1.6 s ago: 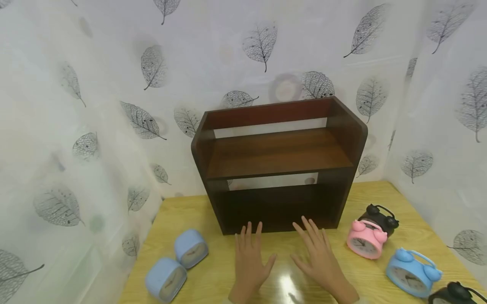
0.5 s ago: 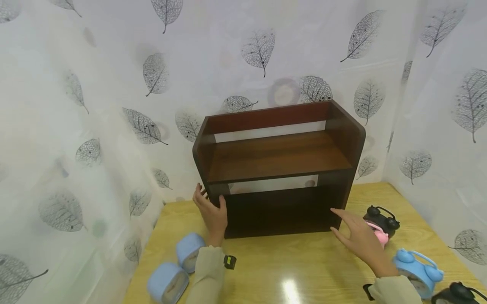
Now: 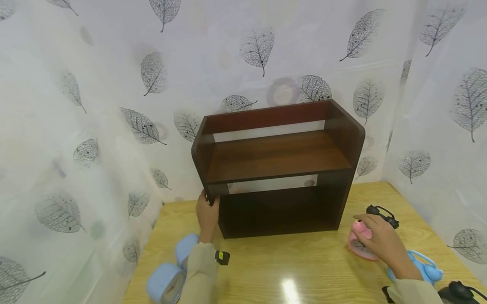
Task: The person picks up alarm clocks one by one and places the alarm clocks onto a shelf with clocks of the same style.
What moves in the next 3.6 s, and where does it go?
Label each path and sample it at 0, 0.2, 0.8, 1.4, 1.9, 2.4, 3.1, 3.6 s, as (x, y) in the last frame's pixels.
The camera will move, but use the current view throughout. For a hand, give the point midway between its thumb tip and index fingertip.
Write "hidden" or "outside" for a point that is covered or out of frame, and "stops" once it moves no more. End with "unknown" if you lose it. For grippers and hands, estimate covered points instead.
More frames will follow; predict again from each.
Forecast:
pink twin-bell alarm clock: (364, 241) (364, 241) (363, 241) (363, 242) (357, 243) (352, 246) stops
right hand: (354, 226) (356, 228) (359, 232) (362, 235) (357, 236) (352, 237) (351, 236) (362, 237)

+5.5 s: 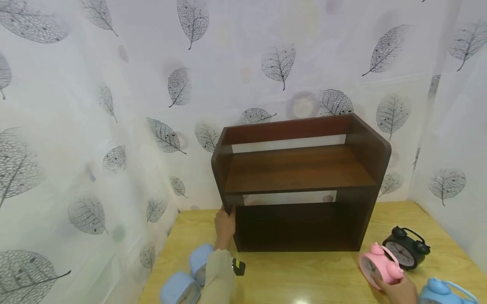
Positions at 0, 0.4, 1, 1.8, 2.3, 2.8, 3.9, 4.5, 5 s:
pink twin-bell alarm clock: (380, 266) (380, 266) (380, 266) (381, 261) (375, 248) (370, 231) (332, 184) (315, 170) (312, 167)

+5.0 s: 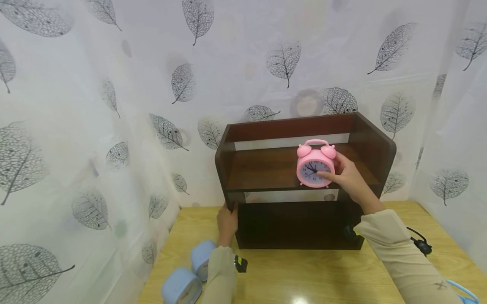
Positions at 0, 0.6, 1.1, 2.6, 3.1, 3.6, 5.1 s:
pink twin-bell alarm clock: (316, 165) (311, 163) (309, 162) (265, 159) (252, 158) (245, 158) (242, 159)
right hand: (319, 163) (314, 164) (320, 160) (273, 159) (260, 158) (253, 158) (262, 159)

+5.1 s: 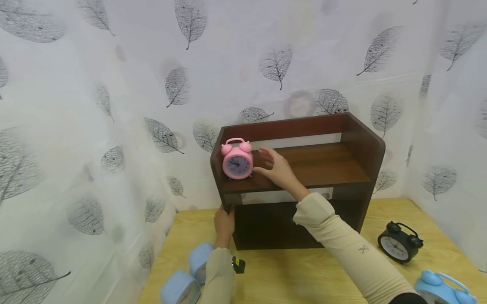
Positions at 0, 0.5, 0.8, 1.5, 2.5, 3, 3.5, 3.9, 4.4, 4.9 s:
blue twin-bell alarm clock: (441, 290) (441, 290) (441, 290) (441, 290) (425, 285) (420, 284) stops
right hand: (256, 159) (297, 187) (346, 212) (413, 253) unknown

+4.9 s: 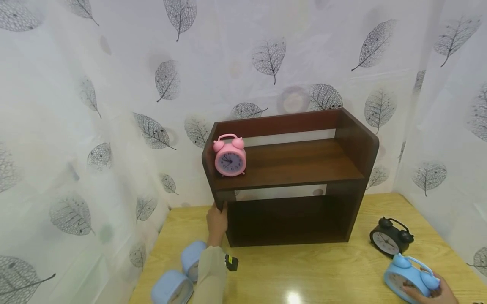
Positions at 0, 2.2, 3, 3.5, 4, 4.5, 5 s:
blue twin-bell alarm clock: (409, 279) (411, 275) (414, 237) (403, 208) (366, 183) (329, 159) (300, 154)
right hand: (416, 279) (414, 286) (411, 239) (401, 209) unknown

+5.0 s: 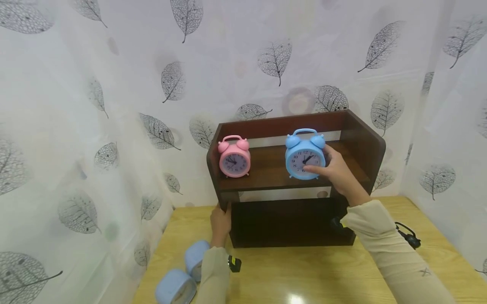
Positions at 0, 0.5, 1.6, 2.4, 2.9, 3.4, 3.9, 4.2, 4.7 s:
blue twin-bell alarm clock: (305, 156) (287, 159) (277, 159) (270, 156) (267, 155) stops
right hand: (307, 156) (290, 158) (280, 160) (273, 157) stops

